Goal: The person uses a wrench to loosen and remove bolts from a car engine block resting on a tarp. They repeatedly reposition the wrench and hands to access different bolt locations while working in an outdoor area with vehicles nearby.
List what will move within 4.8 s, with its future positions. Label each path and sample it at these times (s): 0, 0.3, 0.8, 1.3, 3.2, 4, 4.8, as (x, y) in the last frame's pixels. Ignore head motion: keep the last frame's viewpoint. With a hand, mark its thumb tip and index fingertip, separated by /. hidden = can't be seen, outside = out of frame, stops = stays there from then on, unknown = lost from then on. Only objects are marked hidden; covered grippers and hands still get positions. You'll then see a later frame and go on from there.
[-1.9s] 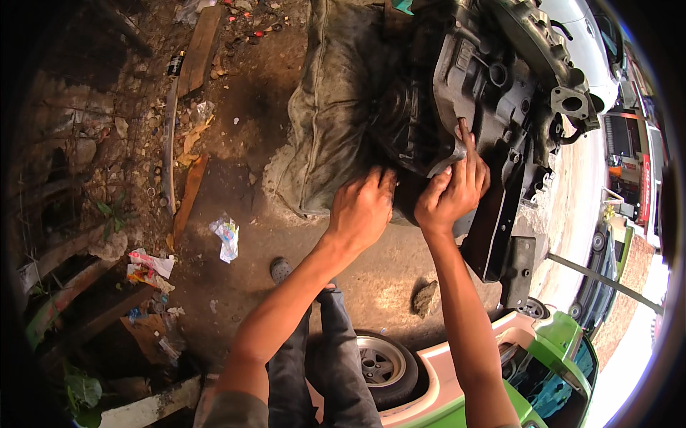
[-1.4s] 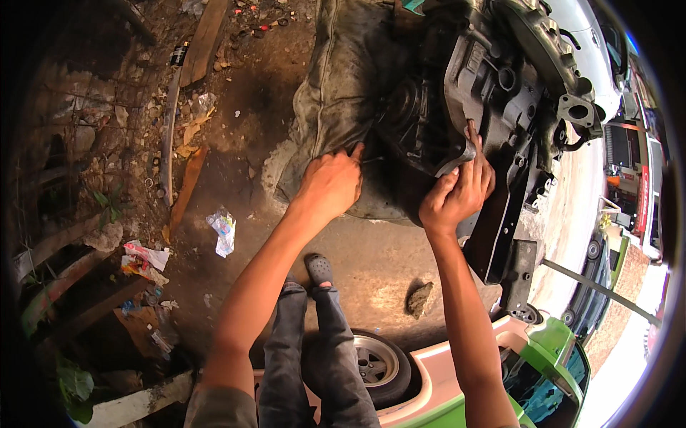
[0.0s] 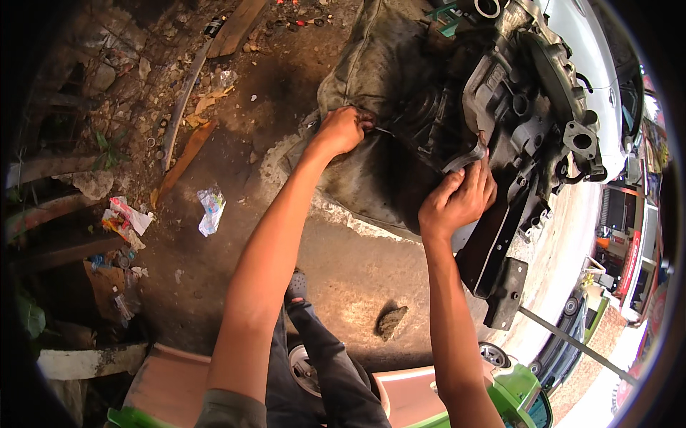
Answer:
left hand: (365, 125)/(369, 122) (361, 135)/(364, 126) (389, 186)/(391, 169) (382, 185)/(387, 148) (345, 128)/(353, 118) (349, 131)/(364, 119) (359, 135)/(362, 132)

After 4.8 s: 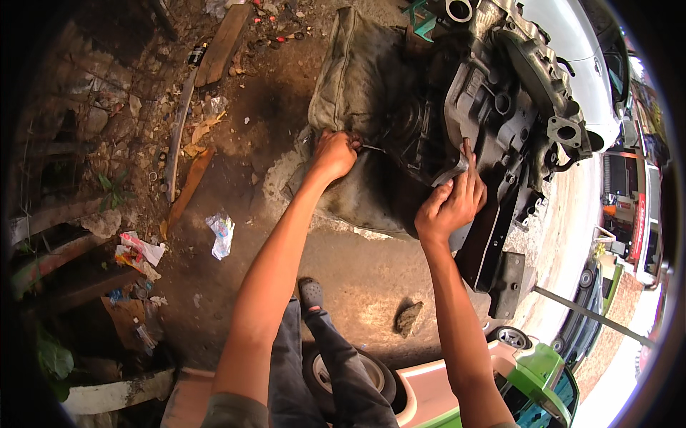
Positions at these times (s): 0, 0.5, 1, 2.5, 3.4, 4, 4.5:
silver metal wrench: (369, 147) (371, 154) hidden (366, 153) (368, 148) (369, 148) (398, 193)
left hand: (353, 149)/(355, 145) (359, 162)/(362, 155) (378, 211)/(383, 191) (357, 167)/(363, 152) (356, 159)/(361, 146) (358, 156)/(363, 145) (391, 194)/(395, 179)

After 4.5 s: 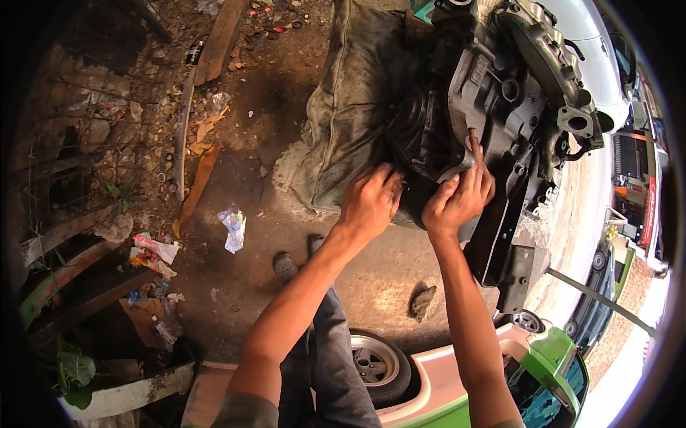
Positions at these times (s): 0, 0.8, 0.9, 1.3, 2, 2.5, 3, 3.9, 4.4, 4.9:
silver metal wrench: (405, 185) (372, 156) (376, 142) (378, 141) hidden hidden (372, 134) (372, 138) stops
left hand: (398, 186)/(401, 170) (350, 162)/(360, 142) (346, 158)/(360, 135) (353, 155)/(366, 135) (382, 188)/(390, 170) (361, 193)/(364, 162) (349, 145)/(361, 121) (348, 141)/(359, 132) (353, 138)/(355, 139) (355, 140)/(355, 140)

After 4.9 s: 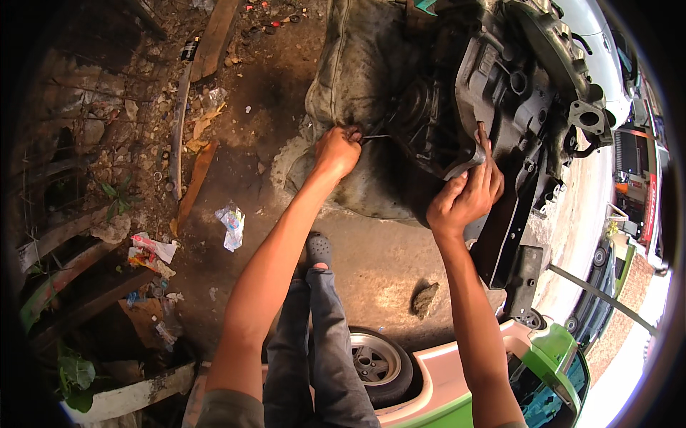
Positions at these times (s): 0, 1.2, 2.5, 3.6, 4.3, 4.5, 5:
left hand: (355, 135)/(355, 135) (391, 201)/(385, 182) (352, 153)/(362, 133) (352, 147)/(361, 126) (353, 142)/(363, 124) (353, 142)/(362, 122) (356, 145)/(361, 129)

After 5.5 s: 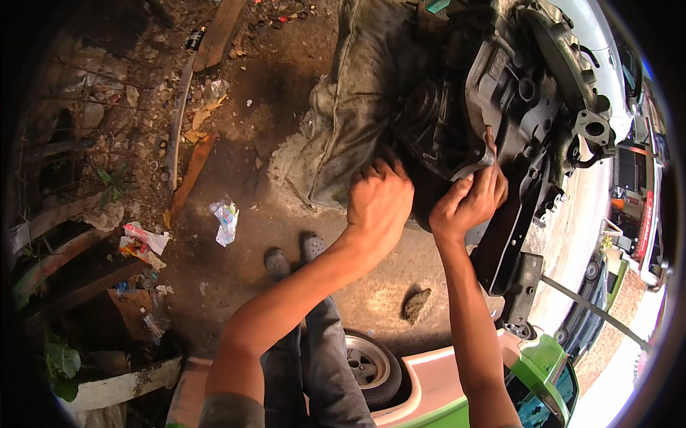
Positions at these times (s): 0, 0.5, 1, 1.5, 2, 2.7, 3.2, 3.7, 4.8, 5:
silver metal wrench: (379, 135) (379, 136) (379, 136) (385, 134) (385, 132) (382, 145) (380, 156) (385, 136) (383, 135) hidden
left hand: (392, 180)/(382, 156) (368, 181)/(372, 153) (354, 150)/(362, 121) (356, 139)/(373, 123) (356, 138)/(371, 121) (395, 185)/(391, 169) (359, 162)/(362, 140) (355, 143)/(372, 127) (362, 136)/(372, 127) (377, 165)/(375, 147)
right hand: (468, 172)/(485, 140) (468, 173)/(485, 140) (469, 176)/(487, 145) (471, 174)/(492, 152) (471, 178)/(494, 147) (472, 175)/(492, 145) (471, 177)/(493, 146) (470, 177)/(491, 145) (470, 178)/(490, 163) (470, 174)/(490, 159)

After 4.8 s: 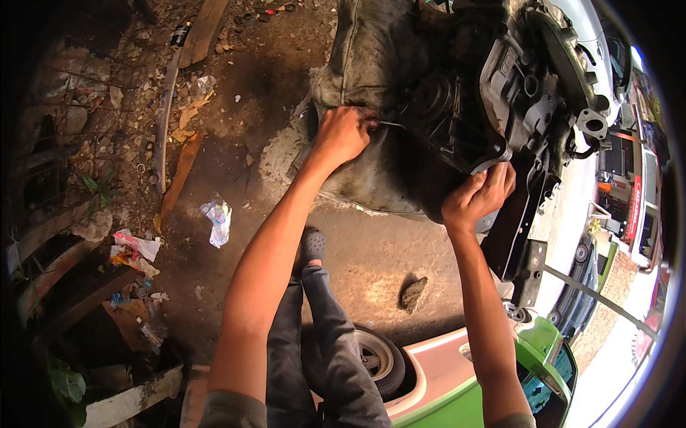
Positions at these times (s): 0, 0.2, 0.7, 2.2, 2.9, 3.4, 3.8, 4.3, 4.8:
left hand: (364, 125)/(374, 115) (383, 154)/(380, 136) (371, 165)/(378, 142) (367, 116)/(376, 118) (411, 184)/(405, 166) (358, 130)/(367, 125) (357, 122)/(367, 119) (357, 119)/(367, 116) (355, 119)/(364, 113)

